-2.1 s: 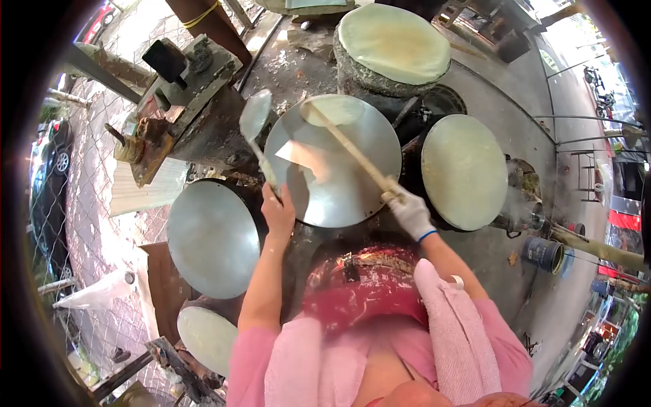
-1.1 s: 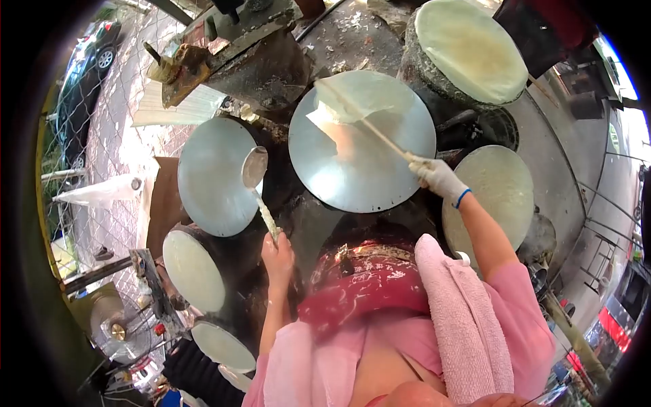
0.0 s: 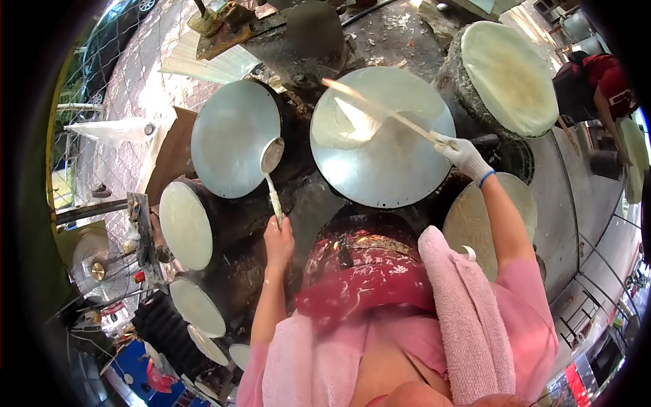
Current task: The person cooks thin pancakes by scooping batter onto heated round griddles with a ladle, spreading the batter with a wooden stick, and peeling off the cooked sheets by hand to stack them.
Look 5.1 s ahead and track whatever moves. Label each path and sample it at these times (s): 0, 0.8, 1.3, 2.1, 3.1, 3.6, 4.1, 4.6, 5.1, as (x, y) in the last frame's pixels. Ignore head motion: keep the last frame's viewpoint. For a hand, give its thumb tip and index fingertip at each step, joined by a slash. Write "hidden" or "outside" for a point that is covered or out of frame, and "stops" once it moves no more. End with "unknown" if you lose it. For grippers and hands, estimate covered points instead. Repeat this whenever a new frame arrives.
metal ladle: (271, 183) (324, 202) (239, 182) (237, 215) (276, 222) (259, 243) (272, 217) (284, 211) (331, 176)
long flat wooden stick: (392, 114) (388, 191) (314, 163) (398, 194) (417, 178) (441, 99) (428, 194) (441, 196) (408, 190)
left hand: (287, 219)/(288, 224) (307, 244)/(302, 234) (245, 225)/(245, 215) (255, 255)/(256, 248) (296, 267)/(295, 261) (280, 284)/(278, 279) (290, 261)/(289, 254) (298, 255)/(300, 251) (342, 192)/(338, 196)
right hand: (437, 149)/(435, 136) (438, 224)/(434, 207) (312, 186)/(310, 192) (393, 216)/(386, 227) (429, 219)/(436, 212) (451, 108)/(458, 94) (431, 230)/(429, 219) (443, 226)/(443, 214) (427, 243)/(431, 227)

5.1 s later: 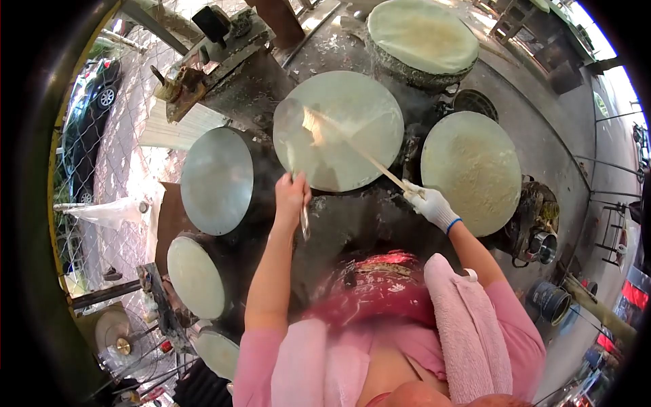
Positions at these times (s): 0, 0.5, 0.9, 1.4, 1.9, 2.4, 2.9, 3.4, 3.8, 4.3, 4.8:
metal ladle: (292, 163) (315, 173) (297, 206) (326, 370) outside (403, 393) outside outside outside (280, 330) (192, 179)
long flat wooden stick: (368, 158) (355, 179) (380, 186) (325, 243) (370, 383) (391, 384) (431, 392) (383, 389) (346, 352) (324, 229) (218, 154)
left hand: (305, 173)/(304, 178) (329, 180)/(327, 183) (294, 225)/(307, 222) (341, 379)/(347, 371) outside (409, 392)/(416, 389) outside outside outside (284, 344)/(296, 342) (192, 180)/(202, 182)
right hand: (406, 196)/(406, 184) (375, 216)/(376, 206) (394, 206)/(390, 199) (374, 249)/(365, 234) (396, 380)/(384, 375) (415, 380)/(406, 373) (453, 379)/(446, 371) (425, 373)/(413, 368) (394, 347)/(388, 336) (372, 252)/(368, 238) (251, 184)/(256, 164)

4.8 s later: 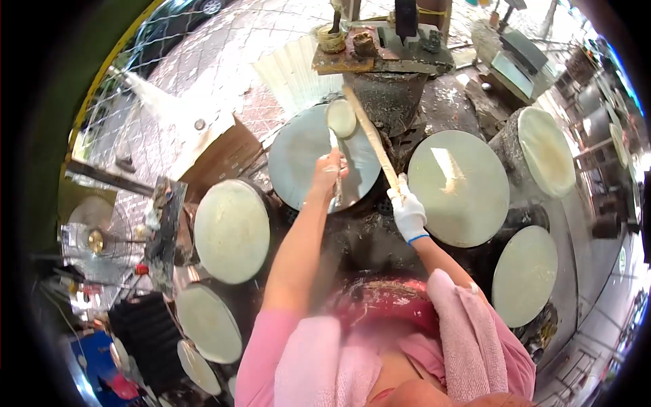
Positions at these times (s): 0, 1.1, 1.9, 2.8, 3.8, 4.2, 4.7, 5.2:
metal ladle: (335, 146) (241, 186) (248, 203) (249, 220) (284, 214) (245, 204) (220, 252) (241, 249)
long flat wooden stick: (374, 142) (338, 148) (319, 140) (317, 148) (337, 174) (292, 189) (324, 203) (331, 198)
left hand: (336, 147)/(344, 156) (251, 208)/(253, 215) (262, 221)/(265, 227) (263, 235)/(266, 242) (284, 245)/(278, 245) (253, 236)/(252, 234) (231, 273)/(236, 276) (259, 270)/(262, 269)
right hand: (393, 193)/(404, 178) (351, 177)/(352, 177) (357, 156)/(354, 155) (360, 142)/(359, 147) (382, 168)/(376, 166) (298, 212)/(299, 221) (319, 219)/(322, 229) (347, 216)/(357, 222)

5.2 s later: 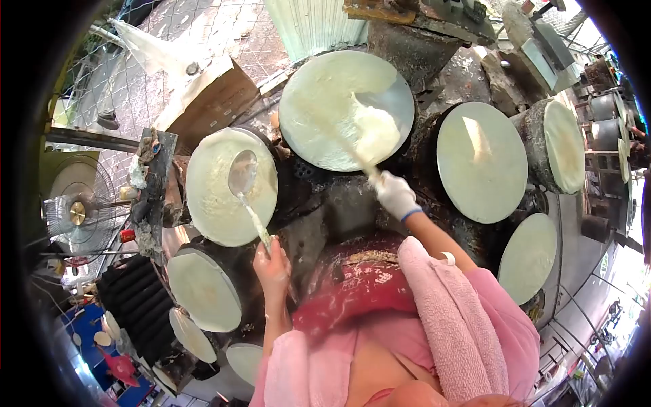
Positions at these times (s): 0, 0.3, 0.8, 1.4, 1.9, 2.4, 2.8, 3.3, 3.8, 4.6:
metal ladle: (252, 214) (264, 213) (271, 205) (298, 149) (354, 99) (333, 129) (279, 147) (179, 272) (169, 298) (173, 222)
long flat wooden stick: (356, 155) (390, 110) (382, 77) (407, 127) (400, 153) (387, 163) (402, 134) (222, 130) (175, 146) (570, 57)
thin round pancake: (231, 187) (231, 187) (231, 187) (231, 187) (231, 187) (231, 187) (231, 187) (231, 187) (218, 193) (539, 155)
left hand: (275, 239)/(278, 238) (289, 240)/(293, 240) (293, 230)/(297, 231) (313, 176)/(316, 184) (361, 104)/(360, 111) (336, 132)/(340, 132) (261, 166)/(279, 165) (181, 294)/(189, 285) (172, 314)/(178, 309) (182, 230)/(192, 221)
right hand: (374, 178)/(383, 184) (406, 142)/(411, 149) (408, 98)/(418, 86) (423, 159)/(423, 150) (404, 187)/(400, 182) (393, 175)/(386, 170) (410, 159)/(408, 145) (261, 163)/(268, 130) (215, 159)/(215, 144) (590, 143)/(594, 125)

